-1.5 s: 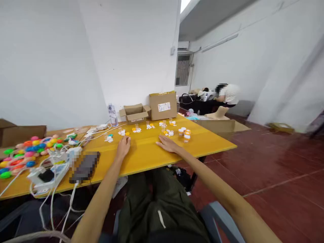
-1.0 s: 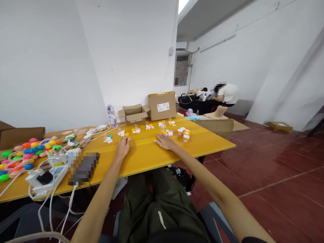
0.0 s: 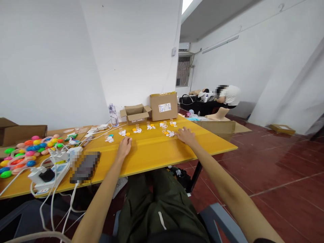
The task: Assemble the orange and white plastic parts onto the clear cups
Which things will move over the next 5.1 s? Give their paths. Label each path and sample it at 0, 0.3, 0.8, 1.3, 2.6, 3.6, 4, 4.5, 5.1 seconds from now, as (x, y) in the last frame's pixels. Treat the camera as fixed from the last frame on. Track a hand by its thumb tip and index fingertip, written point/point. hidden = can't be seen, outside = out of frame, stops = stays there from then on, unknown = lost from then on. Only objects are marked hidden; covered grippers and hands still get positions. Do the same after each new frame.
small clear plastic cup: hidden hidden hidden (189, 136) (142, 143) (138, 144) stops
round white plastic cap: hidden hidden hidden (188, 133) (144, 139) (141, 143) stops
bunch of clear cups with orange and white lids: (184, 132) (189, 135) (191, 137) stops
left hand: (131, 139)/(131, 141) (131, 139)/(132, 141) (131, 139)/(132, 142) (131, 140)/(132, 142) (141, 146)/(140, 145) (138, 141)/(137, 144) (139, 141)/(137, 143) (139, 141)/(137, 143) (140, 143)/(139, 141)
right hand: (176, 133)/(177, 132) (184, 134)/(182, 134) (181, 133)/(183, 130) (186, 135)/(188, 133) (137, 145)/(139, 143) (134, 148)/(138, 144) stops

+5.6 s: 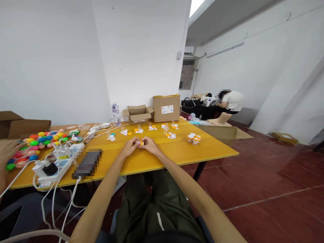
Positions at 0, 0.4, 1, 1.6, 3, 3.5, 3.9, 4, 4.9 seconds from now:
small clear plastic cup: (140, 143) (139, 143) (139, 143) (139, 142) (131, 138) (133, 141) (135, 140) (135, 140) (137, 138)
left hand: (141, 142)/(140, 144) (141, 143)/(141, 142) (141, 141)/(139, 144) (141, 143)/(140, 143) (135, 138)/(133, 140) (135, 142)/(133, 139) (136, 142)/(135, 140) (136, 142)/(135, 139) (140, 143)/(140, 145)

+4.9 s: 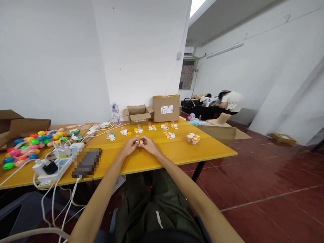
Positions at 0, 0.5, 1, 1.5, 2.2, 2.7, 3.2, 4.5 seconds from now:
right hand: (136, 146)/(137, 142) (136, 148)/(135, 143) (136, 148)/(136, 146) (136, 149)/(136, 145) (136, 148)/(137, 143) (133, 151)/(136, 146) (138, 141)/(139, 144) (139, 139)/(141, 146)

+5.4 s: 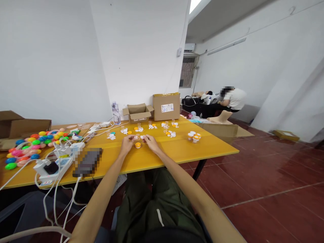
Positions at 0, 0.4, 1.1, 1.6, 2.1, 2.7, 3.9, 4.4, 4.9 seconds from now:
right hand: (141, 136)/(142, 142) (141, 138)/(142, 140) (139, 140)/(139, 140) (139, 139)/(140, 142) (139, 138)/(142, 144) (142, 139)/(142, 140) (143, 143)/(139, 142) (141, 144)/(138, 142) (135, 147)/(136, 145)

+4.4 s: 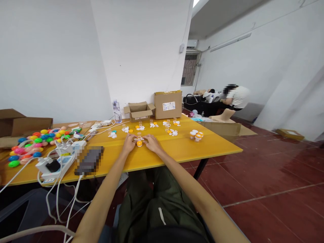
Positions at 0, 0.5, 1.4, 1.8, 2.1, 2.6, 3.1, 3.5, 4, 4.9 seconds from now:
right hand: (142, 142)/(139, 140) (137, 145)/(137, 143) (138, 143)/(138, 143) (144, 139)/(144, 140) (146, 141)/(145, 141) (139, 143)/(138, 143) stops

